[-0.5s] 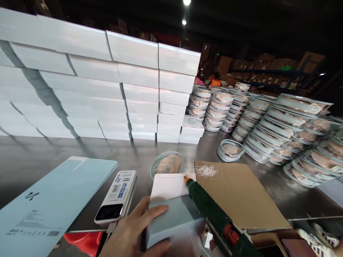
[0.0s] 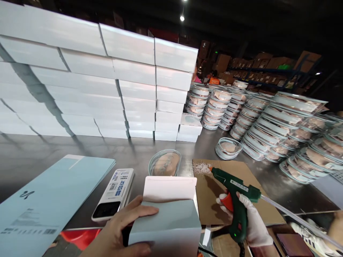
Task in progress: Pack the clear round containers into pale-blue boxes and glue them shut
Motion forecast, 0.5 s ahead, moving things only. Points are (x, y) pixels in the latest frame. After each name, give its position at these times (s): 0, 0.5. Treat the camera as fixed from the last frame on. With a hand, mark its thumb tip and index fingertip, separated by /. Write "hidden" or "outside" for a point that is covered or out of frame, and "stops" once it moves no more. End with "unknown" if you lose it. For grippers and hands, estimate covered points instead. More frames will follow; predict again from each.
left hand: (144, 243)/(151, 210) (150, 227)/(144, 208)

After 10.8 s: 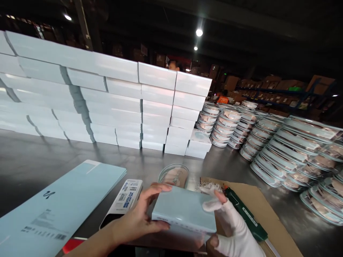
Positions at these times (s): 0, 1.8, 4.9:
pale-blue cardboard box: (185, 214) (205, 135) (205, 135)
pale-blue cardboard box: (59, 207) (127, 200) (201, 205)
left hand: (163, 224)/(160, 191) (113, 197)/(107, 197) (189, 208)/(196, 185)
right hand: (213, 236)/(215, 188) (190, 214)/(198, 198) unknown

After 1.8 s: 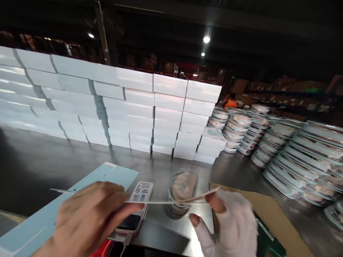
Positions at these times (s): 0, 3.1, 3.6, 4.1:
pale-blue cardboard box: (145, 201) (210, 207) (208, 207) (186, 246)
green hot glue gun: (266, 238) hidden hidden (259, 236)
left hand: (132, 197)/(126, 196) (201, 214)/(207, 191) (198, 216)/(201, 191) (168, 252)/(174, 223)

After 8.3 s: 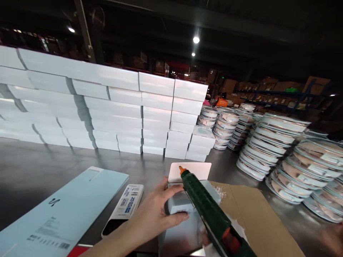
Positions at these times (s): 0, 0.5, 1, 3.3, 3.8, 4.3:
pale-blue cardboard box: (188, 207) (188, 208) (181, 213) (208, 130) stops
pale-blue cardboard box: (64, 213) (64, 213) (64, 213) hidden hidden (189, 209)
green hot glue gun: (212, 216) (232, 219) (248, 222) (249, 216) stops
left hand: (184, 215)/(187, 190) (178, 212)/(182, 190) (164, 219)/(174, 195) unknown

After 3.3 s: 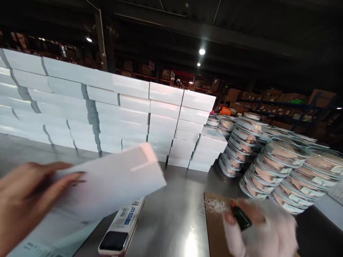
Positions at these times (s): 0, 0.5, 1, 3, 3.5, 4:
pale-blue cardboard box: hidden hidden (195, 231) outside outside outside
green hot glue gun: (241, 217) (241, 217) (241, 217) hidden hidden (256, 256)

